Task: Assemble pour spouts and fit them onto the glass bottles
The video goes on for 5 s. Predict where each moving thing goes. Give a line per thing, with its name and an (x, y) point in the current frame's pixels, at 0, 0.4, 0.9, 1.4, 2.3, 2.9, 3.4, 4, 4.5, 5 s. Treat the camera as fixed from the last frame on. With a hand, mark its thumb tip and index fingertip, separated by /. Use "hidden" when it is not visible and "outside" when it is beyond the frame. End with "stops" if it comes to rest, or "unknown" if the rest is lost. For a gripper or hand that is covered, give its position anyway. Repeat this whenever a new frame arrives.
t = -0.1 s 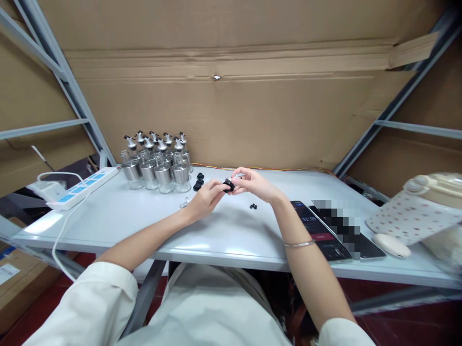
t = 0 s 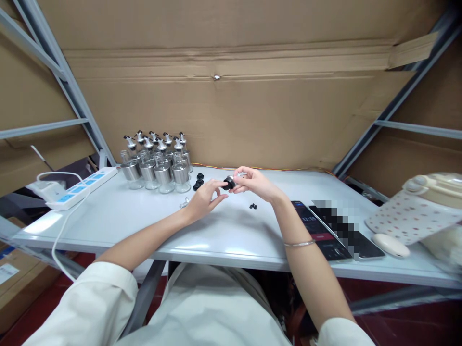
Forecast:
left hand: (226, 196)/(227, 186) (218, 184)/(219, 180) (223, 191)/(222, 184) (220, 187)/(221, 183) (220, 187)/(222, 183) (224, 190)/(224, 188) (223, 191)/(224, 188) stops
right hand: (231, 179)/(235, 179) (233, 181)/(234, 181) (232, 181)/(235, 184) (230, 185)/(232, 188) (230, 184)/(232, 187) (231, 185)/(234, 189) (230, 187)/(233, 191) stops

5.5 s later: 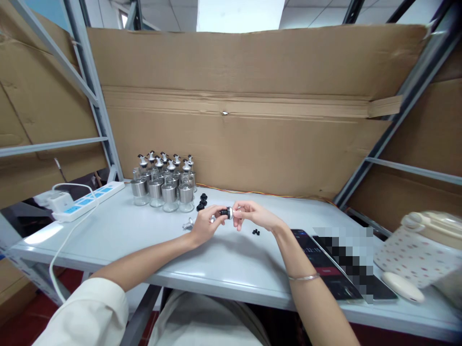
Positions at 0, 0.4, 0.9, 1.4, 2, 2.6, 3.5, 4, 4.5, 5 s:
left hand: (226, 215)/(228, 212) (227, 215)/(227, 211) (227, 213)/(226, 209) (229, 211)/(229, 205) (231, 215)/(228, 207) (230, 219)/(225, 212) (224, 223)/(223, 217) (229, 220)/(225, 214) (232, 217)/(228, 212) (233, 222)/(228, 209)
right hand: (232, 212)/(235, 217) (233, 212)/(233, 215) (229, 212)/(229, 206) (230, 214)/(229, 207) (232, 215)/(229, 209) (229, 220)/(227, 212) (232, 223)/(230, 218) (229, 221)/(233, 216) (229, 210)/(232, 215) (226, 218)/(229, 214)

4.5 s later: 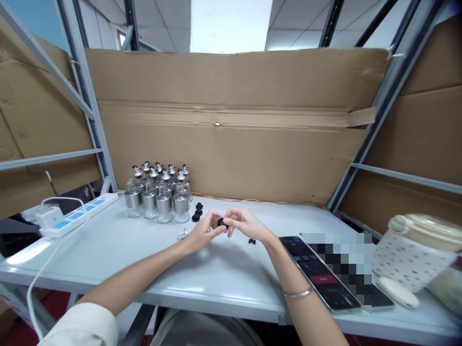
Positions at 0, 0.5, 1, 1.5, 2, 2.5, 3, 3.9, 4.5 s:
left hand: (226, 227)/(222, 221) (227, 231)/(222, 218) (221, 221)/(222, 210) (219, 228)/(226, 218) (219, 228)/(225, 217) (223, 227)/(220, 212) (223, 228)/(229, 217) (224, 235)/(231, 231) (222, 236)/(231, 234)
right hand: (222, 220)/(226, 225) (220, 228)/(224, 224) (232, 206)/(227, 200) (249, 215)/(243, 216) (237, 219)/(232, 220) (234, 209)/(232, 211) (231, 208)/(228, 210) (231, 212)/(231, 213) (231, 217)/(230, 218)

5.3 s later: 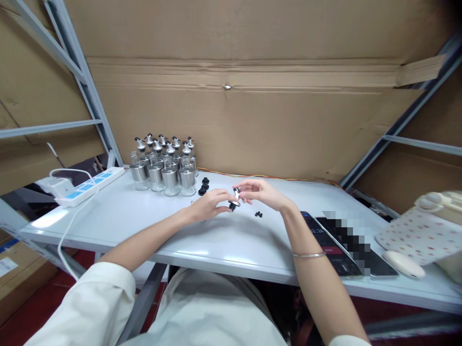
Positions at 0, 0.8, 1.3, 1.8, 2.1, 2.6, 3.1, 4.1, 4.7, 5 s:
silver pour spout with black stopper: (235, 202) (233, 197) (229, 190) (229, 189) (231, 194) (230, 197) (229, 192) (229, 190) stops
black plastic spout lever: (237, 190) (235, 187) (231, 181) (236, 205) (236, 205) (238, 206) (234, 195) (240, 175) (237, 179) (243, 178)
left hand: (232, 210)/(238, 203) (231, 206)/(238, 199) (229, 198)/(233, 192) (229, 197)/(232, 189) (229, 203)/(235, 194) (228, 204)/(234, 200) (227, 199)/(230, 193) (223, 195)/(229, 189) (224, 194)/(230, 186) (227, 194)/(230, 187)
right hand: (238, 196)/(233, 190) (229, 209)/(235, 188) (226, 198)/(225, 179) (224, 193)/(235, 187) (243, 186)/(243, 188) (245, 206)/(239, 205) (234, 198)/(234, 199) (245, 178)/(240, 174) (240, 182)/(236, 176) (243, 179)/(246, 178)

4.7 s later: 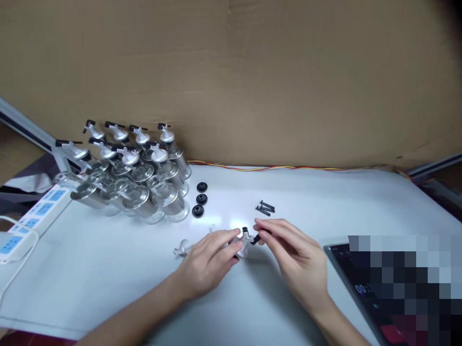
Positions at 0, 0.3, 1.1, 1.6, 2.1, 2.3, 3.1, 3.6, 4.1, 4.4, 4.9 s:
silver pour spout with black stopper: (243, 244) (241, 244) (243, 255) (251, 264) (254, 265) (252, 261) (262, 301) (256, 303) (254, 291) stops
black plastic spout lever: (256, 238) (268, 232) (269, 236) (261, 248) (275, 257) (271, 263) (285, 340) outside outside outside outside
left hand: (231, 255)/(242, 243) (236, 257)/(242, 246) (236, 269)/(243, 260) (242, 284)/(251, 270) (247, 284)/(257, 261) (241, 278)/(259, 269) (256, 321)/(270, 309) (248, 321)/(260, 311) (249, 309)/(256, 295) (251, 315)/(254, 292) (248, 308)/(252, 289)
right hand: (261, 232)/(253, 222) (266, 230)/(274, 232) (273, 234)/(268, 232) (263, 242)/(258, 241) (275, 243)/(274, 242) (273, 247)/(269, 246) (275, 276)/(273, 266) (266, 286)/(268, 270) (272, 307)/(263, 286) (274, 325)/(259, 291) (270, 322)/(253, 281)

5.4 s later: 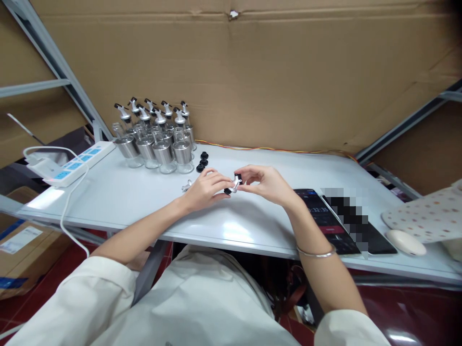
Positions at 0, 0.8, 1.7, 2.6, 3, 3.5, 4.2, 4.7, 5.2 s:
silver pour spout with black stopper: (233, 186) (229, 190) (232, 189) (229, 185) (231, 185) (232, 193) (252, 202) (251, 203) (244, 204)
black plastic spout lever: (239, 179) (252, 172) (238, 178) (235, 174) (236, 174) (241, 187) (242, 195) (236, 196) (236, 201)
left hand: (231, 196)/(234, 187) (227, 198)/(229, 193) (231, 202)/(236, 195) (230, 198)/(232, 188) (231, 199)/(231, 187) (231, 203)/(236, 195) (228, 192)/(237, 185) (237, 188)/(238, 193) (238, 199)/(236, 194)
right hand: (236, 188)/(234, 177) (248, 173)/(243, 175) (235, 188)/(240, 180) (239, 173)/(233, 172) (239, 177)/(234, 173) (239, 186)/(236, 184) (248, 206)/(251, 200) (248, 208)/(256, 204) (235, 206)/(247, 205)

